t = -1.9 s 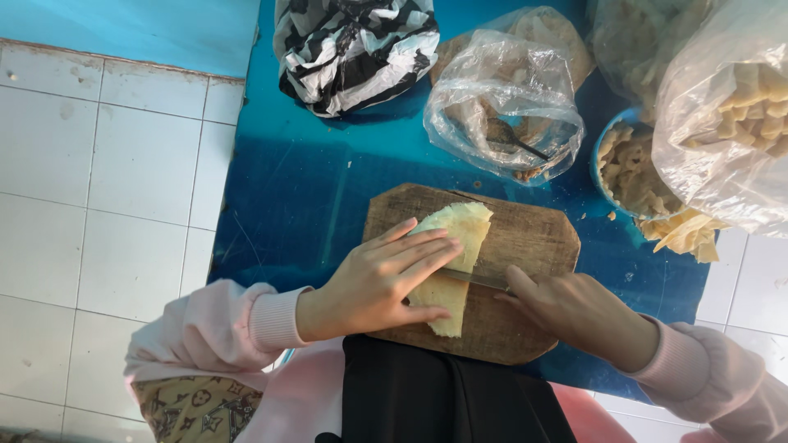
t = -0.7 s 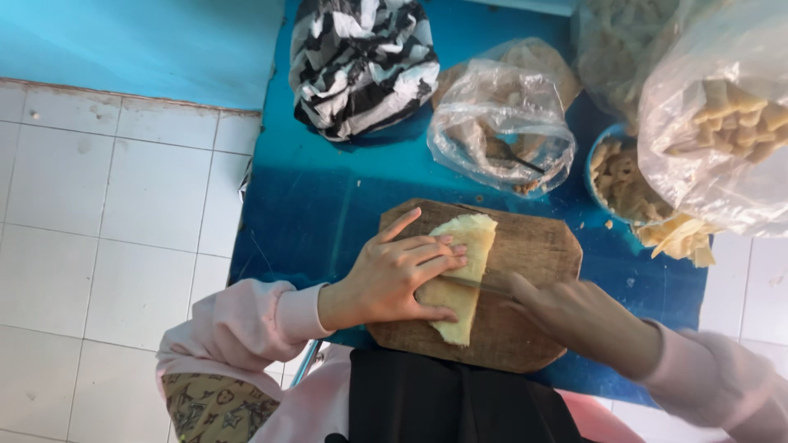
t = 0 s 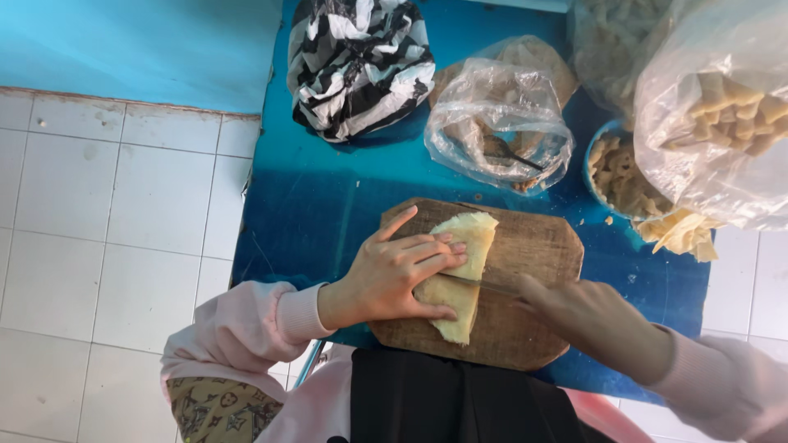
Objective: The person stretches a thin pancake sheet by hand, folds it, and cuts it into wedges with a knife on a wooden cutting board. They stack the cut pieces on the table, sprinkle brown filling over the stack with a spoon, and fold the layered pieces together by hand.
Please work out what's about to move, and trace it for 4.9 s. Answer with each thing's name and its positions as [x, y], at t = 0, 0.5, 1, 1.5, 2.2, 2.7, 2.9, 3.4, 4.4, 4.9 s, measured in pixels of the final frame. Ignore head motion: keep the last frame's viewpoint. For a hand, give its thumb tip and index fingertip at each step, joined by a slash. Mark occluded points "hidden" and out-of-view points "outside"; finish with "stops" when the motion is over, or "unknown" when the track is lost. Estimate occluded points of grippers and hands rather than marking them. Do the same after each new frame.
kitchen knife: [499, 288] [551, 298] [584, 302] [628, 279] [569, 252] [559, 257] [554, 262] [506, 261] [445, 189] [458, 177]
wooden cutting board: [477, 284] [477, 284] [477, 284] [477, 284] [477, 284] [477, 284] [477, 284] [443, 273] [408, 225] [411, 230]
thick stack of pancake wedges: [467, 242] [466, 235] [491, 221] [486, 207] [471, 183] [457, 188] [451, 186] [364, 217] [359, 242] [369, 255]
thick stack of pancake wedges: [451, 306] [455, 300] [478, 285] stops
left hand: [455, 314]/[460, 261] [455, 306]/[456, 252] [479, 274]/[493, 217] [478, 232]/[490, 173] [479, 186]/[478, 153] [459, 195]/[476, 130] [451, 194]/[462, 148] [369, 221]/[356, 187] [307, 233]/[323, 180] [364, 227]/[338, 195]
right hand: [521, 313]/[532, 291] [579, 330]/[591, 301] [595, 328]/[622, 317] [600, 305]/[630, 287] [530, 269]/[563, 241] [505, 332]/[558, 282] [508, 333]/[548, 289] [504, 300]/[506, 270] [489, 209]/[498, 162] [472, 221]/[485, 176]

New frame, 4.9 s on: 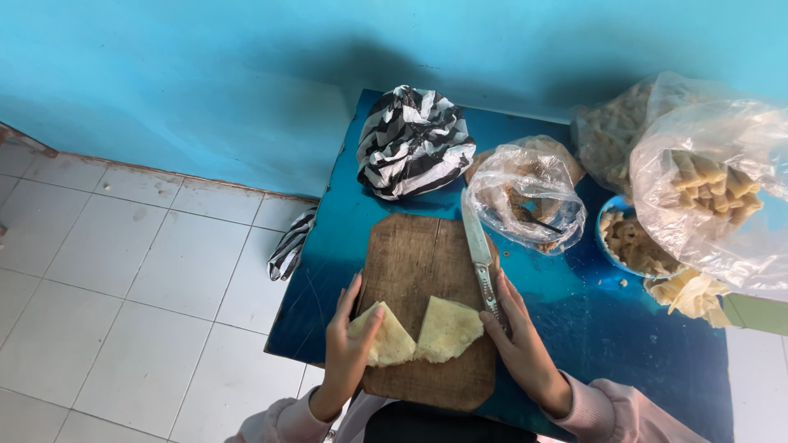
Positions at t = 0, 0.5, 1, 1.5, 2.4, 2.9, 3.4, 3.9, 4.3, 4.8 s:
kitchen knife: [480, 255] [472, 262] [451, 185] [487, 107] [439, 123] [439, 114] stops
wooden cutting board: [430, 310] [418, 324] [382, 254] [417, 152] [416, 165] [424, 151] stops
thick stack of pancake wedges: [384, 337] [371, 362] [329, 311] [373, 163] [373, 173] [366, 165] [364, 164] [362, 160] [378, 156] [378, 156]
thick stack of pancake wedges: [448, 330] [448, 330] [412, 284] [437, 167] [429, 176] [417, 173] [417, 170] [435, 158] stops
thin stack of pancake wedges: hidden hidden hidden hidden hidden hidden hidden [429, 140] [498, 203] [533, 297]
left hand: [381, 309]/[360, 278] [364, 332]/[341, 297] [319, 281]/[287, 236] [378, 134]/[364, 108] [367, 148]/[363, 134] [388, 181]/[388, 169] [394, 188]/[396, 178] [394, 191]/[395, 180] [461, 236]/[495, 221] [513, 286]/[535, 295]
right hand: [484, 314]/[496, 272] [467, 323]/[481, 278] [451, 259]/[467, 209] [469, 154]/[481, 119] [487, 162]/[465, 120] [437, 198]/[425, 178] [429, 189]/[429, 174] [437, 139]/[443, 134] [527, 200]/[514, 200] [559, 324]/[584, 297]

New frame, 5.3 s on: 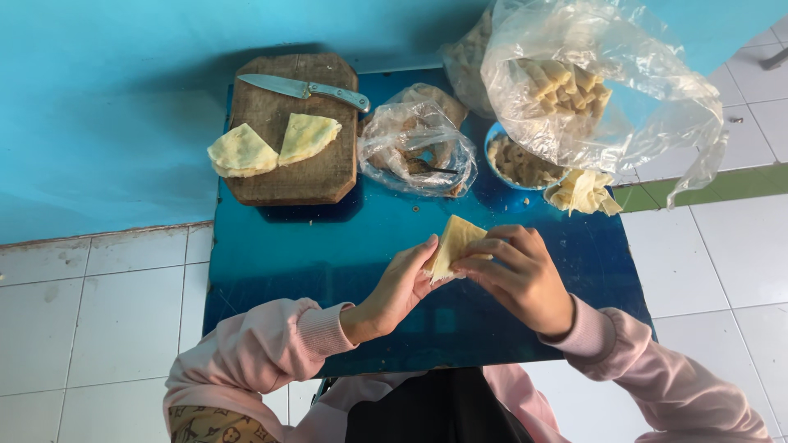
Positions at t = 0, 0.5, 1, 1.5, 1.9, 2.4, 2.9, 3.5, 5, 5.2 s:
thin stack of pancake wedges: [456, 246] [444, 239] [430, 228] [433, 248] [457, 272] [491, 334] [494, 344] [496, 330] [436, 269] [440, 269]
single thin pancake wedge: hidden hidden hidden hidden [477, 225] [463, 237] [449, 250] [448, 246] hidden hidden
left hand: [429, 239]/[459, 248] [423, 232]/[438, 240] [411, 228]/[432, 233] [431, 255]/[444, 242] [447, 279]/[460, 265] [479, 344]/[492, 324] [481, 355]/[495, 333] [482, 340]/[498, 318] [412, 277]/[429, 255] [431, 282]/[437, 253]
right hand: [464, 277]/[458, 264] [445, 273]/[445, 246] [432, 262]/[432, 247] [453, 241]/[448, 225] [499, 204]/[496, 192] [475, 218]/[473, 208] [465, 243]/[464, 230] [454, 226]/[458, 210] [460, 283]/[454, 270] [464, 282]/[462, 271]

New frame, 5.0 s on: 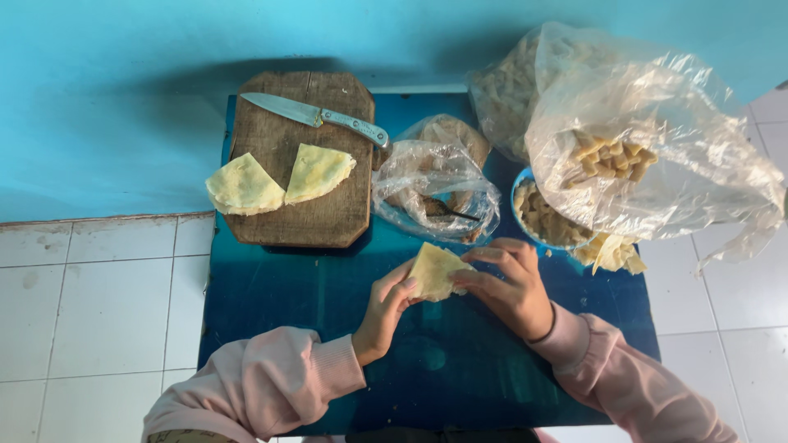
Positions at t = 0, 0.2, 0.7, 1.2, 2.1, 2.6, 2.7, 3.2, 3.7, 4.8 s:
thin stack of pancake wedges: [436, 272] [440, 272] [448, 276] [466, 312] [482, 340] [474, 285] [468, 273] [454, 268] [459, 287] [482, 340]
single thin pancake wedge: hidden hidden hidden [451, 290] [452, 267] hidden hidden hidden hidden [447, 261]
left hand: [411, 278]/[429, 255] [431, 285]/[438, 253] [458, 297]/[456, 265] [458, 310]/[465, 284] [475, 344]/[484, 320] [455, 294]/[473, 272] [434, 268]/[462, 256] [435, 277]/[455, 253] [457, 298]/[465, 271] [471, 344]/[486, 319]
right hand: [460, 288]/[455, 276] [464, 286]/[463, 276] [470, 274]/[471, 269] [472, 305]/[468, 292] [468, 287]/[462, 280] [476, 312]/[466, 280] [495, 277]/[484, 259] [475, 298]/[460, 283] [471, 284]/[465, 273] [466, 294]/[451, 277]

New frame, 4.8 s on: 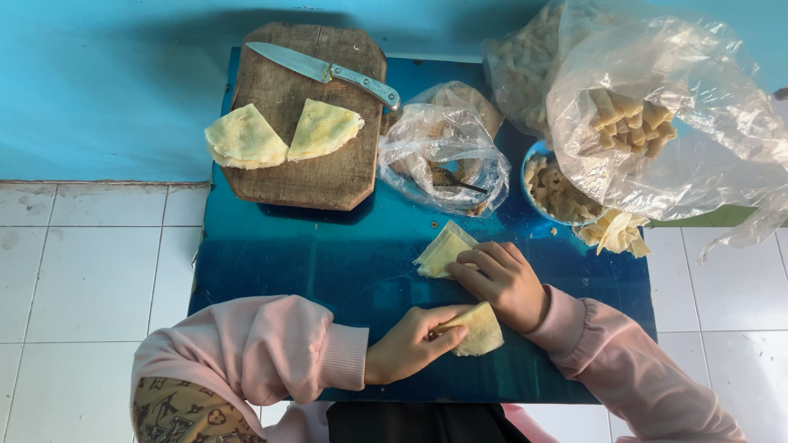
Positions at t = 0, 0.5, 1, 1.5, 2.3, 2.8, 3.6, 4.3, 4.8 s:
thin stack of pancake wedges: [475, 330] [475, 334] [455, 284] [450, 267] [465, 301] [480, 356] [483, 359] [473, 297] [456, 267]
single thin pancake wedge: hidden hidden hidden hidden [468, 274] [449, 271] stops
left hand: [464, 332]/[479, 310] [464, 335]/[479, 315] [404, 260]/[454, 265] [429, 263]/[457, 258] [451, 302]/[465, 284] [468, 355]/[486, 336] [470, 357]/[485, 338] [424, 269]/[471, 277] [450, 294]/[466, 258]
right hand: [462, 283]/[448, 265] [459, 294]/[444, 274] [490, 260]/[490, 248] [464, 298]/[462, 283] [477, 267]/[475, 255] [466, 274]/[465, 263] [464, 314]/[447, 293] [495, 261]/[497, 240] [470, 301]/[469, 283]

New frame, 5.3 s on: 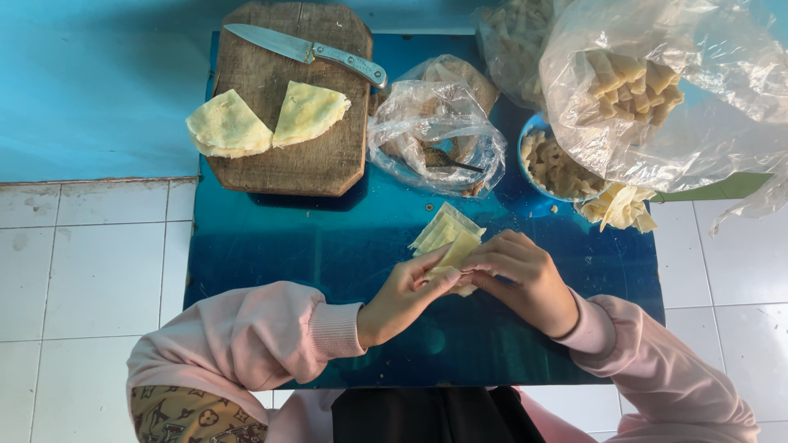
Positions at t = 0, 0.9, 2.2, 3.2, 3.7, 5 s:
thin stack of pancake wedges: [457, 262] [487, 362] [455, 264] [482, 330] [494, 376] [467, 278]
single thin pancake wedge: hidden hidden hidden [489, 230] [444, 290] [461, 316]
left hand: [452, 274]/[466, 245] [471, 370]/[493, 340] [422, 255]/[459, 251] [465, 336]/[485, 323] [479, 377]/[497, 371] [426, 271]/[464, 262]
right hand: [469, 281]/[467, 263] [456, 298]/[449, 288] [472, 298]/[467, 277] [502, 231]/[498, 225] [469, 312]/[454, 297] [501, 283]/[502, 272]

